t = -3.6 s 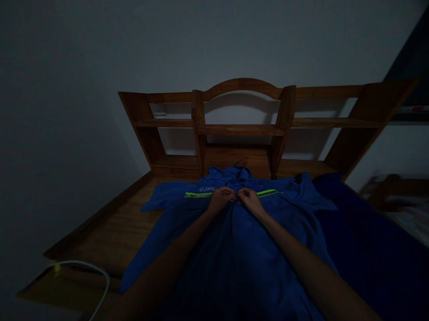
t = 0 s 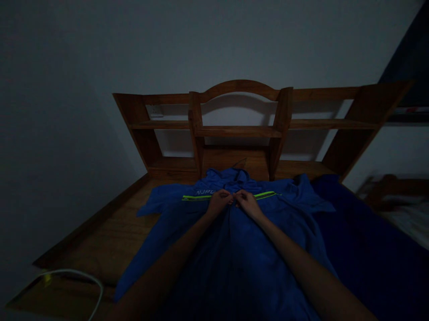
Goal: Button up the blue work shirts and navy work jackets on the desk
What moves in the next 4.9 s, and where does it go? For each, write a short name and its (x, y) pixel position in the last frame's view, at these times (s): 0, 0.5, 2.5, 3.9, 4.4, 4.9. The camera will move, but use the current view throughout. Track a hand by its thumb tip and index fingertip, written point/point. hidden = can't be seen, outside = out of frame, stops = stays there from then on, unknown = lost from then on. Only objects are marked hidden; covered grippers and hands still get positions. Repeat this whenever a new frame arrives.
blue work shirt with neon stripe: (231, 235) (231, 235) (229, 255) (230, 245) (235, 233) (232, 235)
left hand: (233, 196)/(231, 197) (232, 196)/(231, 196) (227, 244)/(237, 236) (229, 227)/(227, 225) (236, 213)/(234, 211) (234, 215)/(235, 213)

